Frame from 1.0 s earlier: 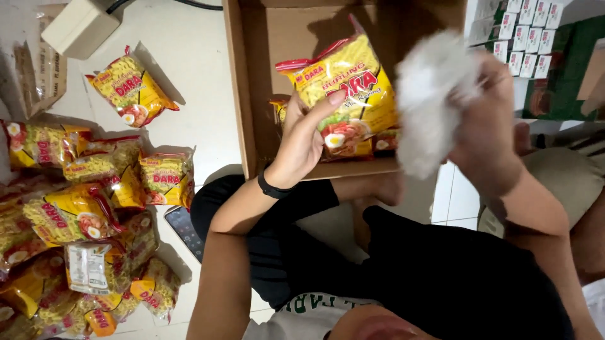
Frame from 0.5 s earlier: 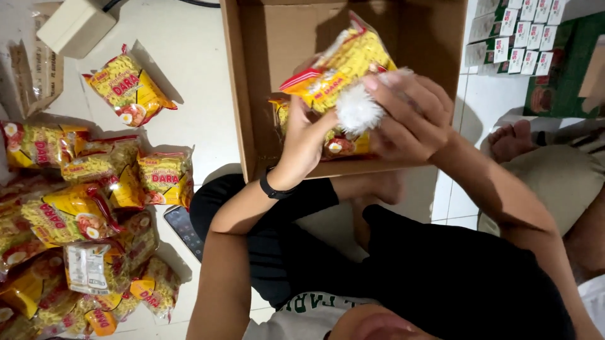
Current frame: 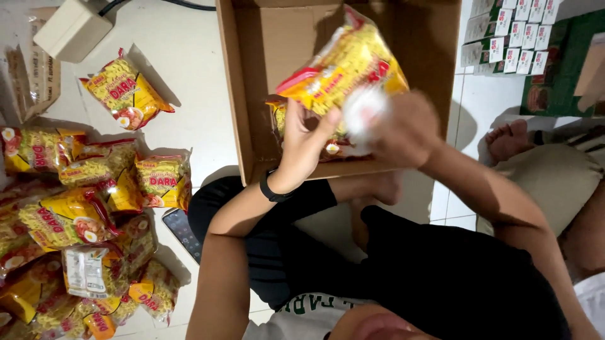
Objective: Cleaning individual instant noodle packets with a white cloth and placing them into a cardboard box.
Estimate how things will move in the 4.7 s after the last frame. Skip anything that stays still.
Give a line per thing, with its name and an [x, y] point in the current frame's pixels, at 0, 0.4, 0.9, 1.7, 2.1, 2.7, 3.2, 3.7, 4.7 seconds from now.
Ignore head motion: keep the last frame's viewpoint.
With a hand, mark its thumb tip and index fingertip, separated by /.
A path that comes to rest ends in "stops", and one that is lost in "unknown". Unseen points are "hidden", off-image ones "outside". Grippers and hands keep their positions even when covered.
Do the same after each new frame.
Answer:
yellow instant noodle packet: [346, 70] [342, 73] [343, 75] [337, 79] [345, 87] [343, 94] [340, 99] [352, 88] [338, 102]
fluffy white cloth: [365, 113] [361, 113] [341, 133] [389, 58] [369, 116] [356, 92] [358, 85] [336, 127] [354, 85]
left hand: [336, 117]/[312, 78] [331, 105]/[312, 70] [329, 102]/[311, 74] [347, 111]/[319, 74] [356, 120]/[325, 67] [352, 102]/[336, 58] [356, 102]/[337, 60] [346, 96]/[340, 60] [355, 104]/[339, 66]
right hand: [380, 138]/[376, 127] [364, 121]/[363, 116] [353, 129]/[347, 123] [385, 99]/[385, 88] [379, 137]/[376, 123] [358, 119]/[359, 107] [370, 92]/[362, 97] [359, 153]/[345, 138] [370, 127]/[357, 117]

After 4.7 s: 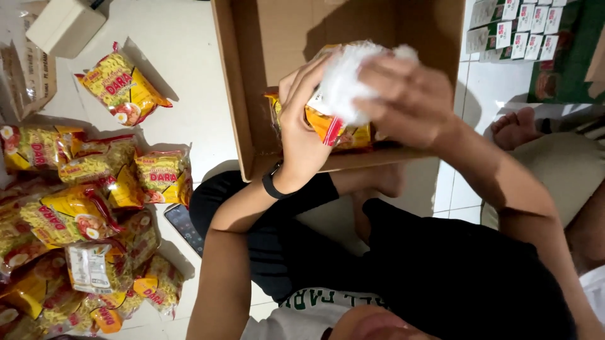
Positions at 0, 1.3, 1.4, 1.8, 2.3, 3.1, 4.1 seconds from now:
yellow instant noodle packet: [335, 98] [345, 83] [351, 71] [332, 96] [333, 87] [331, 86] [328, 96]
fluffy white cloth: [352, 79] [330, 131] [339, 106] [351, 66] [351, 84] [349, 81] [352, 70]
left hand: [354, 99]/[336, 59] [342, 100]/[331, 57] [346, 99]/[330, 56] [347, 99]/[327, 54] [342, 95]/[324, 53] [348, 99]/[327, 53] [343, 97]/[326, 52]
right hand: [369, 125]/[355, 113] [332, 167]/[338, 160] [343, 139]/[348, 128] [360, 109]/[353, 98] [367, 116]/[354, 107] [354, 121]/[351, 116] [358, 114]/[351, 107]

